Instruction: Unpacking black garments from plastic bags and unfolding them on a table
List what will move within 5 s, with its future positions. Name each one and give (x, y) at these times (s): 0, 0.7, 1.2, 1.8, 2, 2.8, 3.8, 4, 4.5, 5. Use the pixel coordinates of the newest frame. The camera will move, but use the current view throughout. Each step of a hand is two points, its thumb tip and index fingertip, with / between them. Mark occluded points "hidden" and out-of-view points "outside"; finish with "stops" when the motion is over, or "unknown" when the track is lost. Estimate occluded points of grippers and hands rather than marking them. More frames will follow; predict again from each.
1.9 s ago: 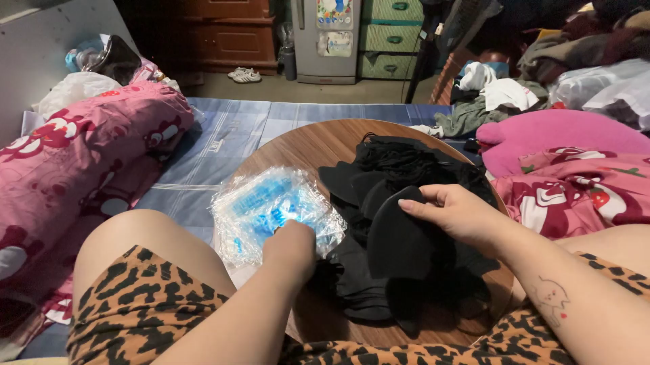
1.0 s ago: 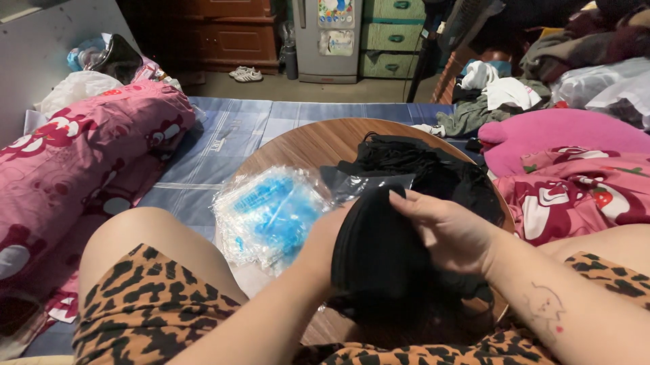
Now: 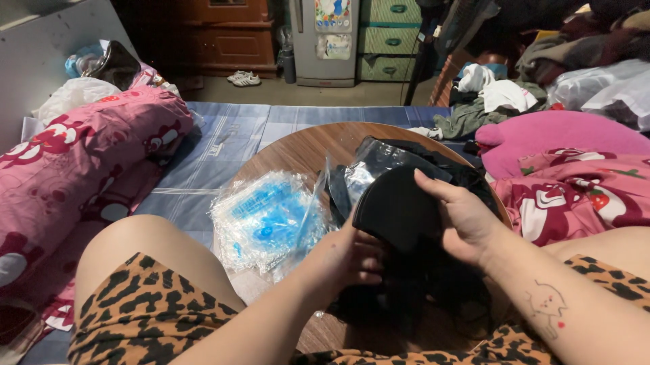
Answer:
stack of black face masks: (398, 215) (395, 241) (397, 242) (400, 237) (402, 237) (402, 229) (389, 260) (392, 260) (395, 255) (403, 242)
clear plastic bag with blue print: (372, 170) (366, 198) (369, 194) (366, 199) (368, 199) (310, 154) (356, 194) (361, 194) (361, 192) (359, 188)
left hand: (359, 198)/(387, 248) (263, 180)/(312, 192) (253, 210)/(283, 189) (323, 194)/(327, 204) (315, 204)/(335, 207) (283, 153)/(305, 145) (358, 206)/(370, 203) (361, 209)/(371, 203) (369, 214)/(379, 195) (375, 216)/(386, 201)
right hand: (414, 173)/(404, 183) (396, 202)/(393, 207) (393, 205)/(392, 210) (398, 200)/(396, 206) (396, 202)/(396, 207) (395, 197)/(393, 196) (373, 239)/(380, 230) (376, 231)/(379, 222) (375, 213)/(367, 222) (394, 200)/(389, 211)

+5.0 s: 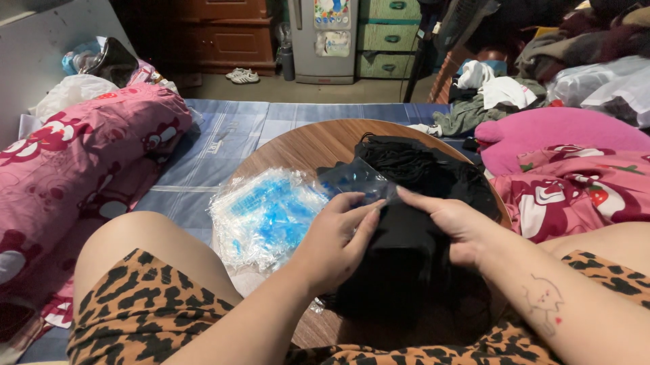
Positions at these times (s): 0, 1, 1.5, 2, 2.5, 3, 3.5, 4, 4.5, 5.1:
stack of black face masks: (402, 239) (404, 235) (405, 233) (407, 237) (405, 231) (375, 201) (384, 200) (394, 217) (388, 229) (388, 227)
clear plastic bag with blue print: (357, 185) (357, 176) (364, 177) (363, 180) (370, 181) (376, 191) (389, 192) (404, 216) (406, 226) (405, 227)
left hand: (373, 213)/(385, 198) (378, 212)/(381, 198) (377, 208)/(378, 189) (391, 217)/(398, 196) (396, 214)/(403, 201) (420, 238)/(429, 221) (451, 271)/(464, 251) (326, 183)/(324, 178) (355, 203)/(354, 217) (372, 204)/(368, 224)
right hand: (393, 196)/(388, 208) (393, 188)/(389, 187) (402, 196)/(396, 195) (390, 201)/(389, 206) (385, 201)/(382, 199) (392, 201)/(389, 203) (408, 183)/(403, 192) (403, 205)/(396, 202) (383, 218)/(383, 219) (378, 215)/(380, 218)

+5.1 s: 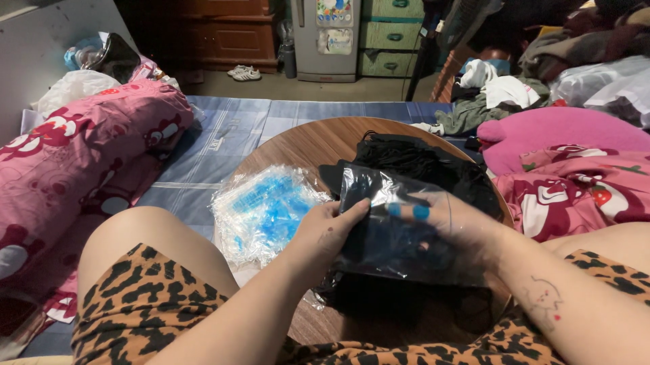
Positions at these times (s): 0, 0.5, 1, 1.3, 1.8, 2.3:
stack of black face masks: (391, 225) (376, 193) (383, 188) (399, 193) (399, 217) (393, 204)
clear plastic bag with blue print: (408, 225) (378, 189) (383, 185) (403, 189) (397, 211) (391, 201)
left hand: (376, 202)/(371, 222) (344, 180)/(351, 194) (358, 187)/(358, 192) (375, 190)/(378, 201) (388, 217)/(380, 231) (384, 201)/(379, 214)
right hand: (381, 212)/(383, 216) (427, 176)/(421, 185) (390, 184)/(379, 183) (426, 162)/(413, 168) (401, 181)/(400, 193) (436, 155)/(407, 183)

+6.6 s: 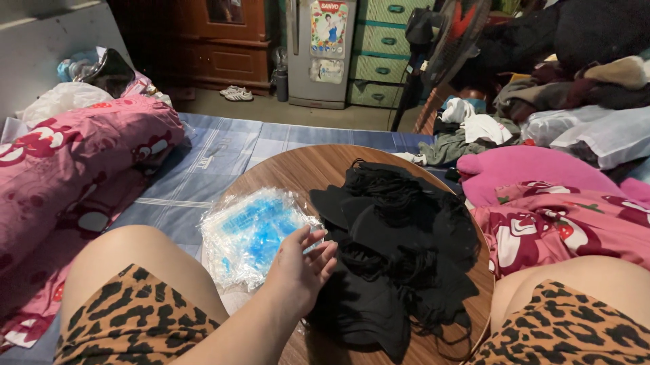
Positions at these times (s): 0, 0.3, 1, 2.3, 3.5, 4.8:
black face mask: hidden hidden hidden (377, 233) (399, 266) (400, 257)
left hand: (307, 227)/(321, 234) (305, 232)/(319, 238) (306, 235)/(320, 243) (326, 254)/(332, 259) (327, 253)/(333, 260) (349, 244)/(358, 257)

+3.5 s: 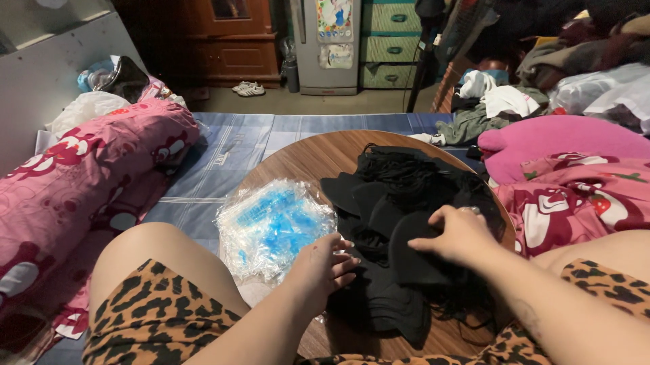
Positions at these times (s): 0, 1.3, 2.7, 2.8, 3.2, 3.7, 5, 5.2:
black face mask: (418, 249) (417, 241) (375, 230) (372, 229) (356, 224) (356, 224) (366, 236) (364, 236)
black face mask: hidden hidden hidden hidden (422, 261) (417, 259) (391, 234) (388, 232)
left hand: (341, 239)/(348, 246) (363, 229)/(373, 242) (361, 221)/(374, 241) (359, 220)/(371, 237) (340, 214)/(361, 231) (342, 214)/(365, 230) (350, 199)/(389, 230) (342, 199)/(387, 221)
right hand: (410, 246)/(433, 225) (425, 214)/(422, 219) (418, 228)/(430, 237) (417, 223)/(428, 234) (417, 258)/(439, 245) (412, 258)/(430, 241) (393, 211)/(391, 204) (393, 209)/(392, 203)

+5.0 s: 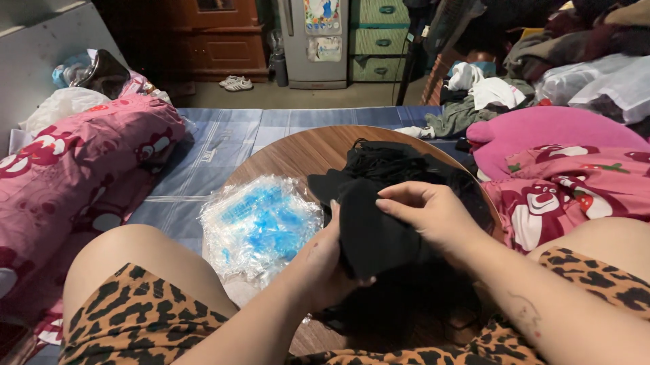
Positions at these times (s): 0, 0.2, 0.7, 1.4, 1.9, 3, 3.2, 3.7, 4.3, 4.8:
black face mask: (353, 231) (351, 231) (353, 230) (347, 219) (340, 214) (338, 218) (341, 217) (352, 228) (354, 231) (360, 236)
black face mask: (378, 229) (375, 227) (373, 230) (355, 218) (348, 214) (344, 218) (347, 217) hidden hidden hidden
black face mask: hidden hidden hidden hidden (405, 253) (411, 226) (412, 191) (377, 228) (370, 231) (379, 238)
left hand: (336, 195)/(376, 225) (328, 194)/(374, 215) (360, 209)/(375, 220) (332, 205)/(347, 221) (321, 205)/(338, 224) (319, 209)/(336, 220) (323, 208)/(342, 218) (331, 195)/(379, 214) (361, 211)/(378, 224) (366, 220)/(374, 237)
right hand: (380, 205)/(378, 199) (380, 203)/(379, 197) (376, 204)/(374, 192) (401, 212)/(402, 216) (404, 246)/(424, 231) (424, 215)/(431, 211) (437, 171)/(437, 169) (385, 207)/(379, 195) (377, 213)/(374, 204) (382, 199)/(382, 168)

